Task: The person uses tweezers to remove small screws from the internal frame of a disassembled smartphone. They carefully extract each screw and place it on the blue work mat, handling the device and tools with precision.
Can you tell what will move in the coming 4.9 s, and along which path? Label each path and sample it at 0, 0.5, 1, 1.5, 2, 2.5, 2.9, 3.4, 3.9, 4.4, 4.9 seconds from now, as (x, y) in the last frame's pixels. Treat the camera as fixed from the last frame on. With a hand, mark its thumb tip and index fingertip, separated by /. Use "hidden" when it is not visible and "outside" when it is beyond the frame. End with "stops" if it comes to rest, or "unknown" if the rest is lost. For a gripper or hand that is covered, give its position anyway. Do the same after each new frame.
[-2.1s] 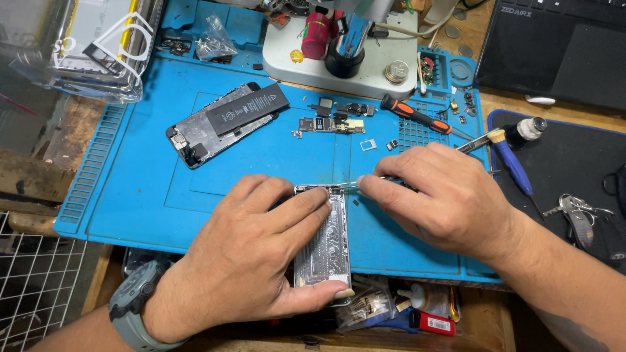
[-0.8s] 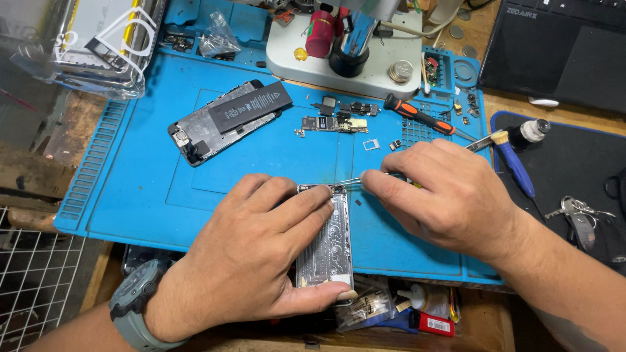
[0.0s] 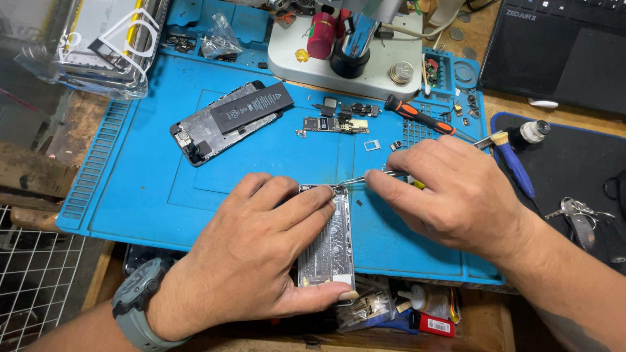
silver smartphone frame: (325, 244) (325, 244) (327, 245) (336, 241) (350, 241) (344, 244) (339, 249) (341, 248) (322, 265) (324, 266) (333, 270)
curved metal tweezers: (386, 174) (386, 175) (399, 170) (398, 175) (397, 174) (396, 179) (396, 187) (398, 186) (389, 203) (389, 205) (390, 210)
left hand: (347, 295)/(327, 205) (348, 315)/(326, 200) (339, 332)/(321, 196) (355, 323)/(310, 194) (377, 321)/(311, 212) (367, 322)/(319, 204) (366, 338)/(310, 206) (357, 344)/(315, 200) (314, 350)/(297, 188) (322, 349)/(307, 205) (336, 328)/(324, 211)
right hand: (392, 195)/(374, 177) (373, 190)/(373, 173) (385, 180)/(386, 163) (394, 192)/(380, 176) (403, 187)/(376, 170) (405, 190)/(377, 174) (399, 202)/(375, 185) (398, 201)/(379, 184) (390, 214)/(372, 202) (382, 215)/(372, 203) (384, 217)/(377, 204)

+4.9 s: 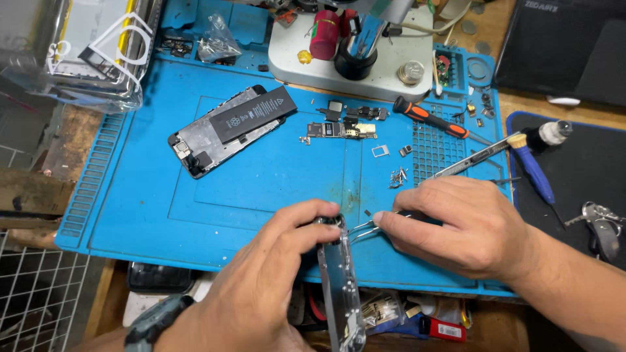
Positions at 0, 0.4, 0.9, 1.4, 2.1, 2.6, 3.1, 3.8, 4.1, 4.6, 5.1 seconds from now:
silver smartphone frame: (339, 286) (344, 275) (344, 263) (345, 271) (345, 272) (326, 265) (314, 237) (308, 209) (320, 215) (330, 218) (327, 220)
curved metal tweezers: (399, 219) (408, 209) (400, 200) (403, 197) (402, 197) (414, 184) (422, 184) (388, 255) (445, 181) (439, 171) (434, 187)
left hand: (343, 344)/(330, 225) (350, 317)/(308, 231) (345, 312)/(308, 226) outside/(315, 214) outside/(313, 211) outside/(296, 193) (339, 303)/(292, 164) (298, 250)/(280, 147) (307, 250)/(315, 139) (314, 248)/(342, 163) (332, 257)/(340, 172)
right hand: (393, 226)/(386, 213) (413, 232)/(390, 205) (399, 222)/(382, 199) (390, 216)/(382, 197) (388, 216)/(383, 198) (397, 203)/(394, 184) (401, 192)/(405, 176) (373, 257)/(373, 236) (422, 197)/(437, 166) (438, 183)/(431, 165) (413, 200)/(421, 179)

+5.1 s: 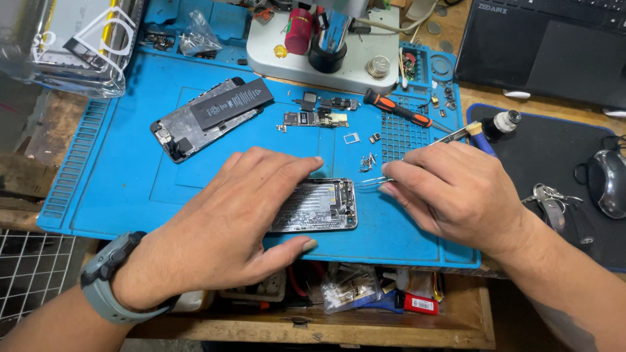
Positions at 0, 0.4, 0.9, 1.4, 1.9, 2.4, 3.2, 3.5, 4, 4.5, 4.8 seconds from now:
curved metal tweezers: (403, 176) (399, 174) (395, 174) (403, 174) (402, 176) (399, 175) (388, 180) (388, 181) (547, 194) (524, 233) (430, 205)
left hand: (309, 242)/(314, 161) (314, 239)/(315, 165) (312, 243)/(314, 171) (311, 244)/(308, 183) (311, 245)/(310, 185) (310, 245)/(307, 186) (310, 243)/(312, 184) (312, 241)/(322, 184) (312, 243)/(327, 190) (313, 242)/(307, 166) (279, 246)/(270, 167)
right hand: (385, 189)/(391, 169) (381, 185)/(386, 169) (379, 185)/(385, 169) (390, 180)/(395, 170) (386, 183)/(392, 173) (382, 180)/(387, 169) (370, 192)/(373, 177) (371, 194)/(373, 180) (456, 164)/(477, 153) (478, 183)/(487, 182) (424, 192)/(420, 188)

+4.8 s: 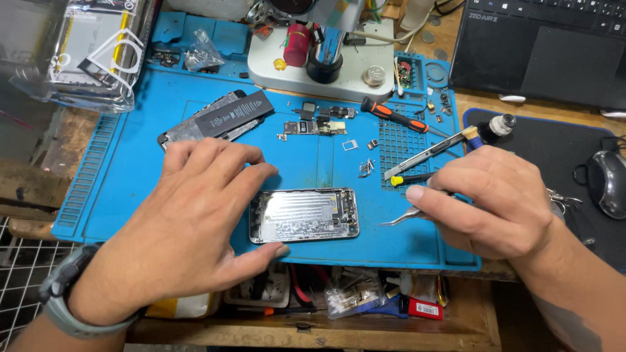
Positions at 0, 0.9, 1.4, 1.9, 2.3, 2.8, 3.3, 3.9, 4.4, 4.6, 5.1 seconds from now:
silver smartphone frame: (304, 215) (310, 211) (317, 204) stops
curved metal tweezers: (424, 205) (414, 188) (430, 164) (416, 182) (413, 182) (416, 178) (419, 181) (413, 182) (414, 181) (412, 181) (415, 177)
left hand: (279, 251)/(268, 174) (285, 246)/(270, 183) (287, 231)/(282, 175) (291, 231)/(281, 174) (290, 234)/(281, 179) (288, 232)/(279, 178) (289, 234)/(278, 182) (288, 235)/(275, 183) (290, 240)/(273, 187) stops
right hand: (419, 192)/(413, 188) (395, 195)/(395, 178) (420, 171)/(422, 150) (398, 190)/(402, 176) (394, 192)/(399, 178) (399, 189)/(406, 172) (401, 188)/(407, 174) (392, 191)/(398, 179) (388, 194)/(393, 178) (387, 193)/(393, 177) (391, 188)/(400, 173)

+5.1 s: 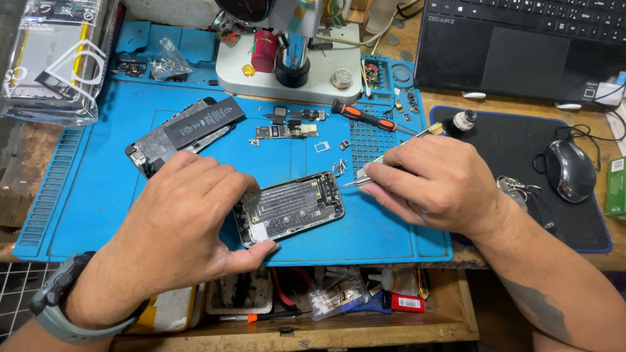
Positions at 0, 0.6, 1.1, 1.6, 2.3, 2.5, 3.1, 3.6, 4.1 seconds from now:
silver smartphone frame: (290, 208) (290, 208) (290, 209) (290, 209) (293, 208) (295, 206) (270, 218) (297, 239) (327, 249)
curved metal tweezers: (387, 176) (385, 175) (384, 176) (385, 175) (409, 166) (434, 164) (481, 152) (441, 215) (428, 231)
left hand: (267, 247)/(247, 194) (268, 248)/(247, 193) (269, 248)/(249, 192) (268, 249)/(248, 192) (269, 241)/(256, 189) (274, 241)/(258, 180) (280, 249)/(236, 186) (279, 267)/(260, 240) (313, 306)/(310, 291)
right hand: (366, 188)/(372, 172) (364, 186)/(370, 170) (366, 187)/(371, 172) (365, 184)/(369, 172) (413, 165)/(403, 151) (423, 164)/(418, 171) (454, 160)/(480, 131) (402, 185)/(411, 163) (386, 227)/(377, 202)

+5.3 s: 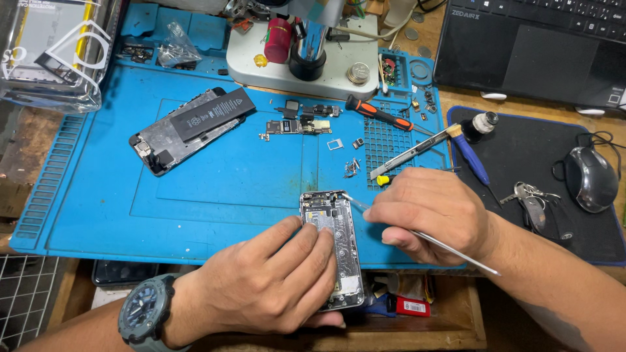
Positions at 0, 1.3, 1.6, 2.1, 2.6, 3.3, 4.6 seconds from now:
silver smartphone frame: (332, 249) (289, 217) (288, 215) (292, 212) (310, 221) (310, 221) (299, 217)
curved metal tweezers: (423, 235) (454, 144) (447, 152) (418, 155) (415, 172) (391, 173) (372, 180)
left hand: (344, 319)/(324, 246) (300, 259)/(288, 208) (294, 252)/(284, 203) (288, 244)/(296, 191) outside/(333, 324) (309, 280)/(282, 203) (307, 248)/(300, 196)
right hand: (378, 235)/(375, 212) (404, 200)/(434, 137) (398, 189)/(421, 150) (406, 175)/(394, 170) (410, 172)/(441, 184) (398, 176)/(390, 164) (360, 189)/(368, 180)

